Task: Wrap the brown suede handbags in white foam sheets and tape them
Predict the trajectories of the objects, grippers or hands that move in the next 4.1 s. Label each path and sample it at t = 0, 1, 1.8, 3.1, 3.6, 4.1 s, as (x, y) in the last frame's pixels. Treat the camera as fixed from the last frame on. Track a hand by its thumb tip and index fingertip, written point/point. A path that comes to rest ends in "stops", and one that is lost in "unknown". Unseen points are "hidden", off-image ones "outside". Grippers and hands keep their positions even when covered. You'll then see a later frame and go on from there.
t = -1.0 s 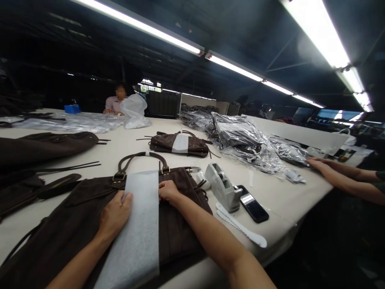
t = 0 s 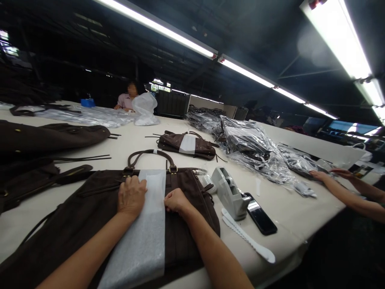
brown suede handbag: (126, 225) (87, 232) (163, 217) stops
piece of clear tape: hidden hidden hidden hidden (246, 194) (251, 213)
left hand: (144, 187)/(143, 187) (163, 205)/(154, 188) (162, 201)/(149, 186) unknown
right hand: (163, 205)/(163, 206) (167, 189)/(167, 179) (158, 177)/(160, 178) (239, 186)/(241, 194) (250, 195)/(248, 201) (252, 209)/(250, 220)

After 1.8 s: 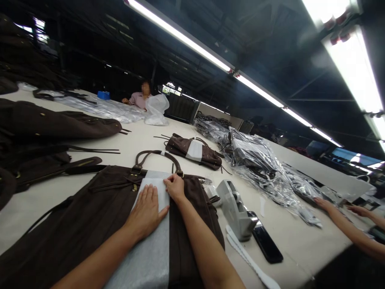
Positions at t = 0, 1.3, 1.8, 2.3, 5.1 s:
piece of clear tape: hidden hidden (256, 214) (259, 235) hidden
right hand: (165, 180)/(166, 182) (247, 204)/(248, 212) (261, 217)/(257, 222) (260, 232)/(258, 243) (245, 204)/(247, 210)

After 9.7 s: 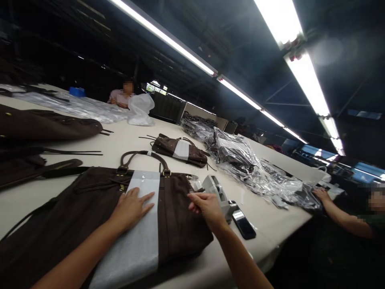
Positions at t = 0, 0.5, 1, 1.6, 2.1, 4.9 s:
white foam sheet: (137, 229) (138, 230) (140, 231) (141, 230) (143, 226) (112, 217)
piece of clear tape: (188, 194) (132, 182) (136, 183) (138, 177) (137, 180) hidden
left hand: (151, 202)/(153, 192) (148, 208)/(149, 198) stops
right hand: (189, 194)/(187, 199) (131, 177)/(131, 178) (134, 183)/(140, 177) (135, 178)/(148, 176) (130, 191)/(144, 178) (192, 206)/(187, 209)

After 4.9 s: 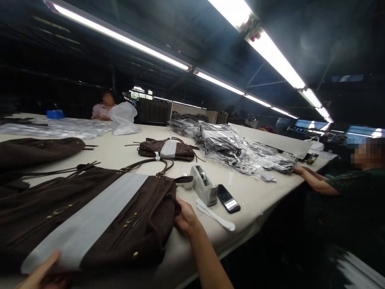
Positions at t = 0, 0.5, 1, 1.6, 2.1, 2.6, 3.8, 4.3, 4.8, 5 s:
brown suede handbag: (96, 215) (90, 219) (88, 219) (94, 219) (97, 222) (91, 223) (88, 226) (85, 229) (105, 226) (112, 216)
white foam sheet: (93, 218) (88, 224) (82, 221) (91, 225) (95, 226) (92, 227) (87, 231) (80, 234) (94, 229) (108, 218)
right hand: (173, 195)/(169, 199) (163, 199)/(157, 204) (163, 198)/(157, 203) (161, 215)/(164, 206) (152, 266)/(141, 253) (152, 282)/(149, 248) (156, 277)/(151, 266) (142, 240)/(151, 212) (147, 220)/(151, 203) (155, 204)/(154, 194)

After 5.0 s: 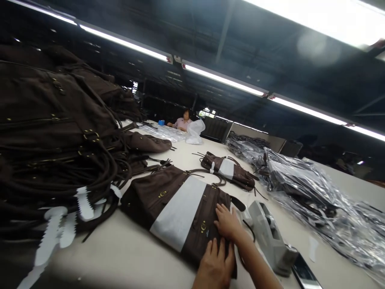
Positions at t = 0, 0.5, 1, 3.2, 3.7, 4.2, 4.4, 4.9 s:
brown suede handbag: (179, 210) (182, 211) (179, 211) (217, 151) (220, 163) (221, 168) stops
white foam sheet: (179, 211) (181, 212) (178, 213) (221, 153) (219, 162) (218, 166) stops
left hand: (229, 262)/(231, 244) (150, 184)/(147, 175) (143, 185)/(139, 183) unknown
right hand: (213, 222)/(212, 210) (207, 222)/(205, 215) (206, 223)/(204, 216) (271, 152)/(268, 149) unknown

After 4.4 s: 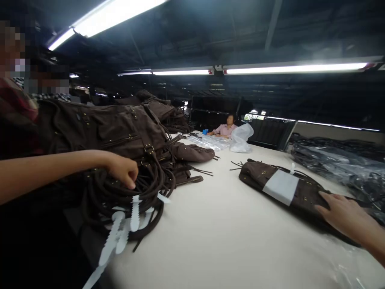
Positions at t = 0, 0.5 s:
left hand: (136, 180)/(137, 178) (91, 198)/(95, 195)
right hand: (320, 201)/(323, 193) (291, 272)/(281, 240)

